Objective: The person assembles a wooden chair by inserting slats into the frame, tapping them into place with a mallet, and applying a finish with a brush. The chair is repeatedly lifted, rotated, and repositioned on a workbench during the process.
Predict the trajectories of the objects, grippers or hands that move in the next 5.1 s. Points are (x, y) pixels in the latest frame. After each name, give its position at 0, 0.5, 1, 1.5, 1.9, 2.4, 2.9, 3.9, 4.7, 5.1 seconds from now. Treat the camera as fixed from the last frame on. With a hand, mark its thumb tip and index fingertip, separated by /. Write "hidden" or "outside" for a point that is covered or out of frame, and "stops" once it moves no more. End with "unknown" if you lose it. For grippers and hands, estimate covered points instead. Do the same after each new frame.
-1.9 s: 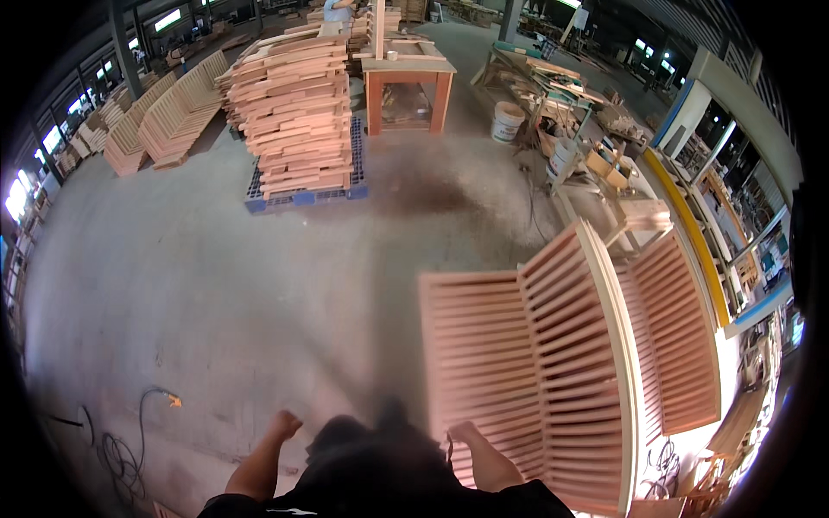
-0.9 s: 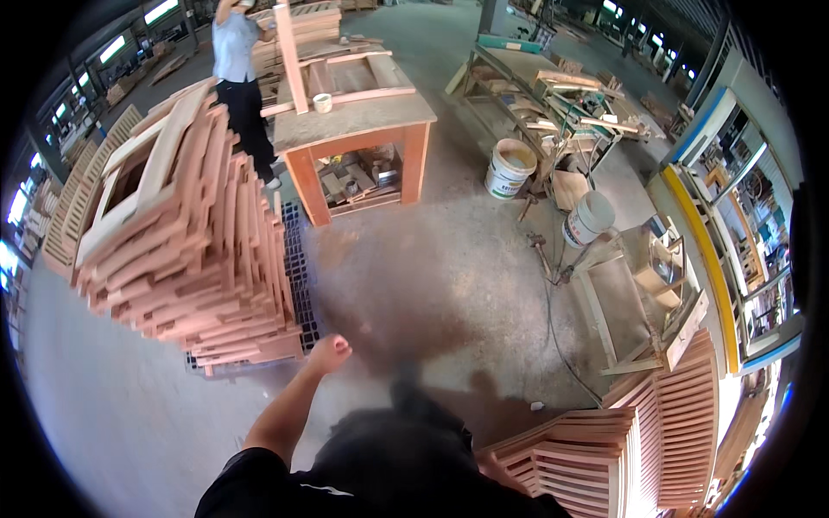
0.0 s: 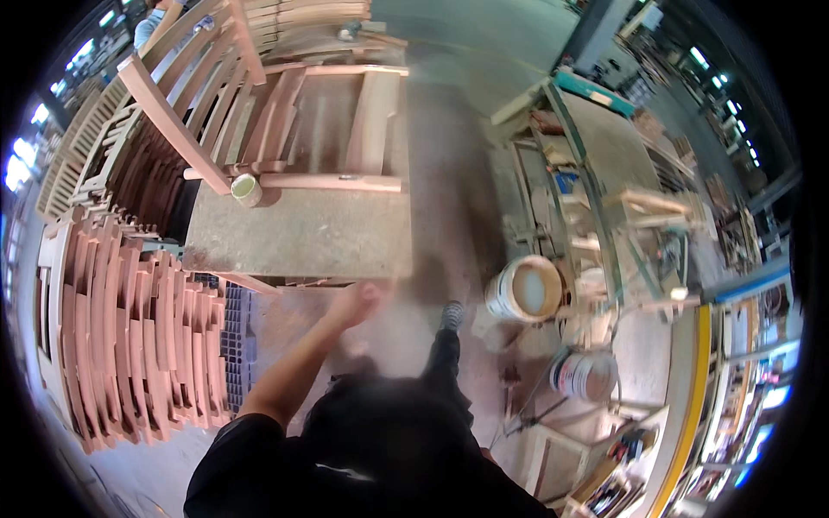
slatted wooden chair panel: (201, 84) (201, 84) (201, 84) (201, 84) (201, 84) (201, 84) (201, 84) (231, 84) (283, 102) (289, 78)
left hand: (378, 301)/(373, 295) (413, 217)/(396, 209) (399, 138)/(388, 143) (405, 146)/(385, 151) (405, 145)/(385, 156) (404, 148)/(386, 159) (394, 136)/(377, 150) (283, 55)/(256, 86) (289, 98)/(279, 96) (338, 19)/(318, 40)
right hand: (466, 442)/(464, 447) (535, 228)/(534, 231) (483, 143)/(479, 142) (407, 95)/(401, 97) (397, 97)/(391, 100) (397, 111)/(390, 111) (266, 33)/(248, 20) (254, 26)/(239, 25) (346, 46)/(329, 46) (352, 26)/(333, 28)

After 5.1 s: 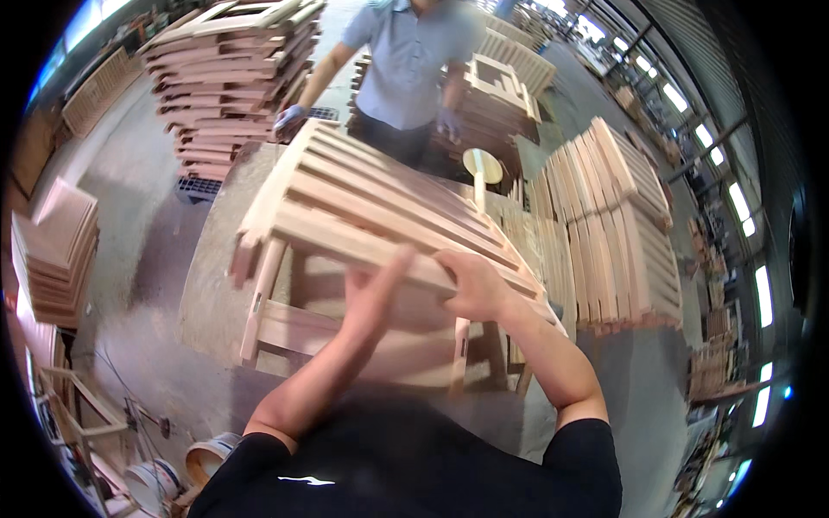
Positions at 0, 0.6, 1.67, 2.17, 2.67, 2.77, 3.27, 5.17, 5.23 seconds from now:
slatted wooden chair panel: (382, 220) (395, 242) (325, 213) (307, 257) (361, 276) (362, 274) (356, 271) (361, 300) (375, 311)
left hand: (403, 262)/(378, 239) (460, 322)/(415, 271) (281, 390)/(250, 354) unknown
right hand: (441, 298)/(433, 265) (485, 280)/(480, 261) (488, 166)/(444, 179) (562, 347)/(549, 253) (466, 351)/(479, 313) (462, 344)/(477, 314) (453, 331)/(479, 311) (437, 339)/(444, 320) (428, 368)/(430, 350)

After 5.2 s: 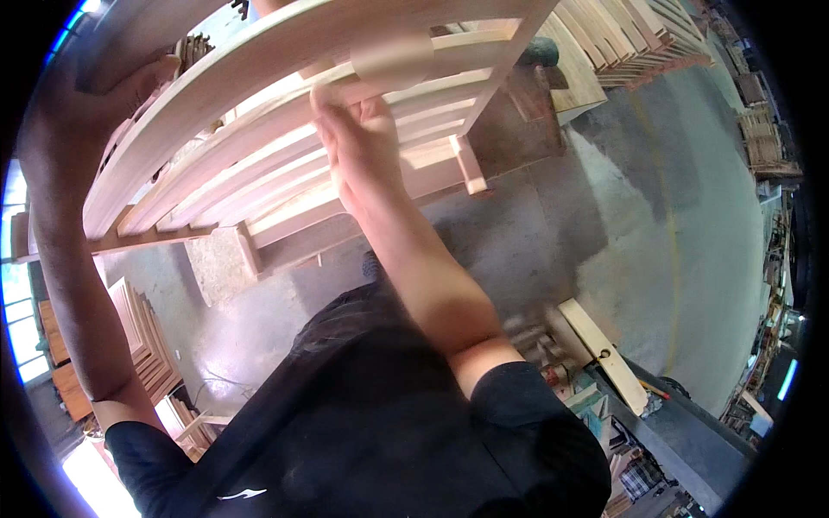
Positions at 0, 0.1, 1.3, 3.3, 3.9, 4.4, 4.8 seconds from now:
slatted wooden chair panel: (291, 136) (303, 129) (367, 30) (368, 88) (368, 97) (208, 179) (107, 249)
rubber mallet with wooden handle: (541, 67) (541, 67) (611, 45) hidden hidden hidden (474, 227)
left hand: (144, 81)/(121, 29) (151, 63)/(125, 7) outside outside outside unknown
right hand: (318, 99)/(340, 82) (330, 139)/(337, 121) (593, 59)/(594, 58) unknown

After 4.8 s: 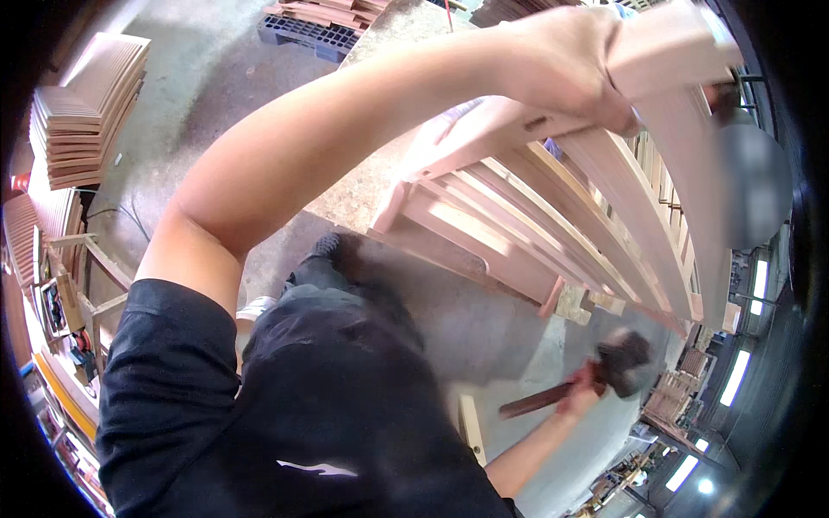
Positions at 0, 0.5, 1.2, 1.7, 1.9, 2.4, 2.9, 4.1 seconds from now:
slatted wooden chair panel: (583, 207) (529, 152) (511, 170) (517, 158) (513, 137) (506, 142) (515, 152) (520, 128)
rubber mallet with wooden handle: (606, 372) (421, 297) (401, 217) (436, 271) (570, 438) (512, 409) (396, 215) hidden
left hand: (650, 134)/(631, 95) (607, 138)/(614, 116) (651, 180)/(660, 146) (640, 179)/(652, 133) (631, 167)/(650, 100) (631, 148)/(637, 116) (630, 161)/(639, 129) (623, 156)/(638, 107)
right hand: (588, 364)/(586, 369) (423, 310)/(419, 314) (400, 222)/(393, 222) (422, 302)/(415, 305) (535, 419)/(526, 428) (499, 397)/(493, 413) (391, 216)/(387, 230) unknown

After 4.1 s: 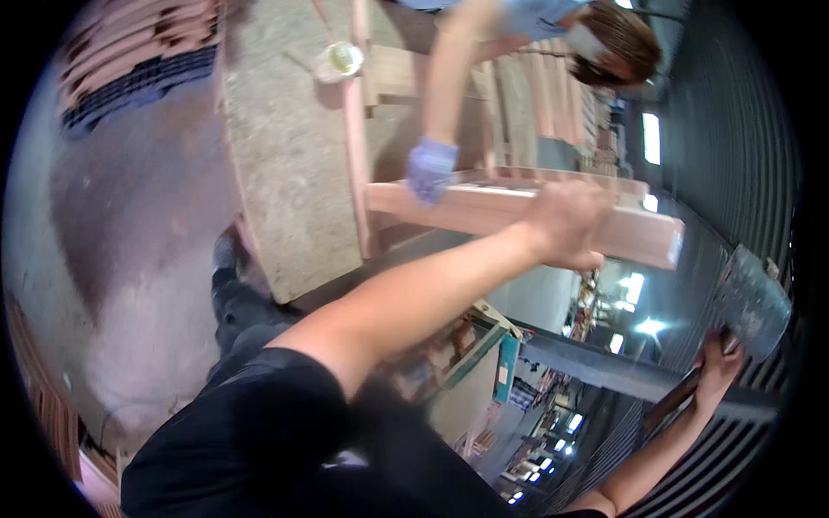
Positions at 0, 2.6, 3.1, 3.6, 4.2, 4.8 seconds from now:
slatted wooden chair panel: (518, 210) (498, 197) (500, 193) (514, 200) (501, 160) (502, 134)
rubber mallet with wooden handle: (736, 324) hidden (715, 279) (642, 299) (574, 312) (457, 306)
wooden chair side frame: (378, 214) (378, 214) (378, 214) (378, 214) (463, 231) (455, 218)
left hand: (595, 248)/(605, 206) (591, 234)/(599, 194) (591, 231)/(596, 193) (587, 235)/(598, 197) (573, 208)/(574, 179) (556, 188)/(544, 134)

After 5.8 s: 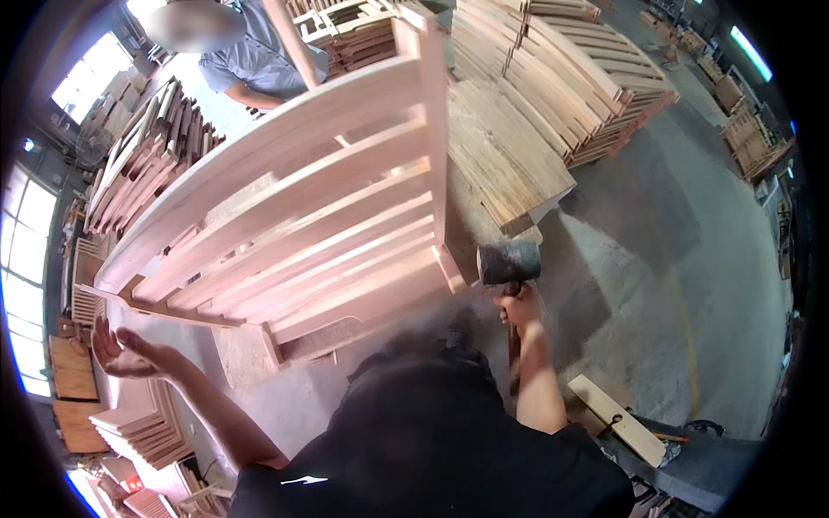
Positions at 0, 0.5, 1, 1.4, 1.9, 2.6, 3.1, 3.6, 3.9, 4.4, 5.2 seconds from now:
rubber mallet with wooden handle: (510, 278) (531, 282) (536, 289) (530, 300) (532, 268) (538, 287) (543, 286) (537, 256) (523, 215) (486, 183) (461, 203)
wooden chair side frame: (291, 39) (291, 39) outside outside outside (193, 27) (195, 43) (193, 85) (199, 88) (175, 101) (123, 100)
left hand: (117, 327)/(94, 331) (148, 139)/(63, 134) unknown
right hand: (497, 299)/(504, 297) (521, 305)/(526, 301) (523, 310)/(530, 309) (515, 320)/(523, 317) (519, 288)/(525, 290) (524, 308)/(530, 308) (530, 307)/(536, 307) (523, 276)/(528, 278) (507, 235)/(513, 243) (473, 207)/(481, 214) (454, 224)/(457, 223)

